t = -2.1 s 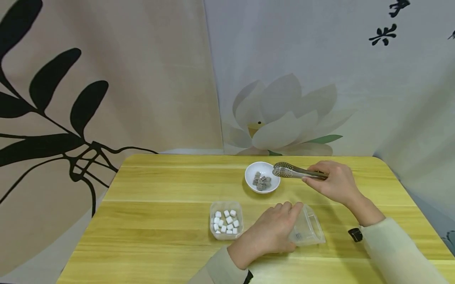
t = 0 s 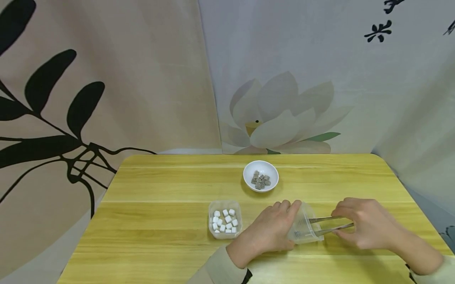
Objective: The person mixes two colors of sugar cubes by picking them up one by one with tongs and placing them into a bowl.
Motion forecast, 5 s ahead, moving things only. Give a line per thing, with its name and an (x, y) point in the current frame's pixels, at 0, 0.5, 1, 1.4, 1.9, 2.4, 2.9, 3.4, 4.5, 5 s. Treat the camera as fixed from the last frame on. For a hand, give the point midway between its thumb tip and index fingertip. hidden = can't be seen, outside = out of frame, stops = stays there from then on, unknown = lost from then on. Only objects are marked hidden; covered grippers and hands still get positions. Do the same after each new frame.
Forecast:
metal tongs: (327, 225) (321, 226) (330, 219) (341, 217) (346, 201) (316, 175) (303, 174) (330, 180) (355, 197) (356, 195)
clear plastic container for brown sugar cubes: (304, 225) (304, 225) (304, 225) (304, 225) (304, 225) (304, 225) (303, 224) (307, 224) (325, 224) (325, 225)
brown sugar cube: (298, 234) (297, 231) (301, 223) (308, 217) (310, 198) (286, 174) (275, 173) hidden hidden hidden
left hand: (291, 225) (291, 225) (291, 225) (291, 225) (292, 224) (291, 223) (290, 224) (292, 222) (303, 230) (298, 227)
right hand: (328, 226) (323, 227) (329, 222) (340, 220) (345, 208) (319, 181) (304, 178) (328, 185) (355, 202) (355, 198)

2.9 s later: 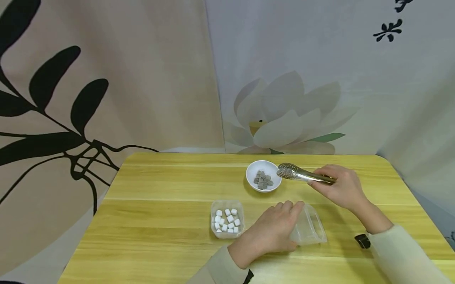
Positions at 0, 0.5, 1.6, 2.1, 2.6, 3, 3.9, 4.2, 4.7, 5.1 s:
metal tongs: (306, 175) (334, 182) (360, 199) (361, 197) (350, 195) (335, 197) (310, 199) (305, 201) (301, 203) (294, 204)
clear plastic container for brown sugar cubes: (307, 226) (313, 226) (333, 228) (334, 230) (326, 231) stops
left hand: (293, 225) (295, 223) (306, 232) (301, 228) (286, 219) (261, 215) (214, 214) (214, 217) (217, 219) (220, 217)
right hand: (308, 179) (332, 186) (359, 204) (360, 200) (348, 198) (332, 199) (309, 201) (304, 202) (299, 204) (291, 203)

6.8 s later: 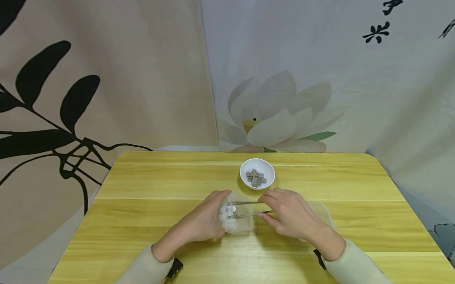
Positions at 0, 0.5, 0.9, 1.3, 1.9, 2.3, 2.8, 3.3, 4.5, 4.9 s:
metal tongs: (255, 208) (253, 210) (252, 211) (253, 211) (271, 201) (283, 179) (286, 173) (283, 187) (251, 206) (249, 205)
white sugar cube: hidden hidden (225, 215) (225, 215) (241, 203) (255, 177) stops
right hand: (255, 209) (252, 209) (251, 211) (251, 212) (272, 202) (284, 183) (286, 178) (284, 189) (249, 207) (248, 205)

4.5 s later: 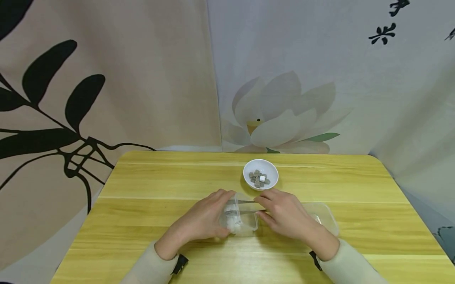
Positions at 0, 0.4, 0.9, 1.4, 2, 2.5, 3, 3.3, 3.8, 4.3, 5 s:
metal tongs: (255, 207) (253, 206) (258, 204) (276, 191) (289, 176) (284, 187) (270, 202) (259, 204) (254, 205) (258, 204) (287, 171)
white sugar cube: hidden (227, 208) (231, 207) (249, 191) (263, 186) stops
white sugar cube: hidden hidden hidden hidden hidden hidden hidden hidden (229, 207) (231, 205) (260, 169)
right hand: (252, 208) (251, 206) (258, 205) (277, 193) (289, 179) (287, 190) (269, 204) (261, 204) (254, 205) (259, 205) (287, 174)

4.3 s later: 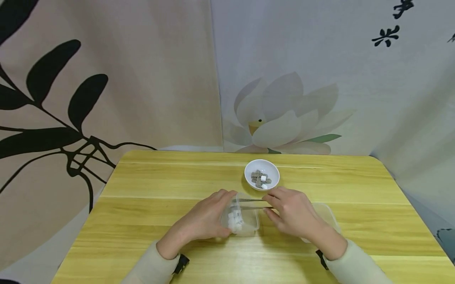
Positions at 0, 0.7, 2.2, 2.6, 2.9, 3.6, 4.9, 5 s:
metal tongs: (259, 204) (289, 172) (274, 204) (266, 213) (262, 216) (258, 215) (289, 170) (289, 169)
white sugar cube: (233, 205) (262, 169) (264, 176) stops
white sugar cube: hidden hidden hidden hidden hidden (232, 217) (264, 169) (264, 171)
right hand: (261, 205) (289, 175) (273, 204) (263, 214) (261, 217) (258, 217) (290, 174) (290, 173)

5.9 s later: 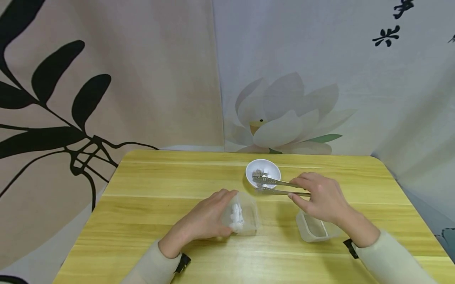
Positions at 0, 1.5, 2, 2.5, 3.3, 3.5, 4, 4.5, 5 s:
metal tongs: (284, 188) (259, 210) (262, 207) (282, 183) (289, 172) (289, 175) (283, 193) (272, 207) (261, 211)
white sugar cube: hidden (232, 212) (236, 209) (255, 181) stops
right hand: (286, 190) (257, 211) (263, 207) (283, 185) (292, 174) (291, 178) (284, 193) (272, 206) (263, 209)

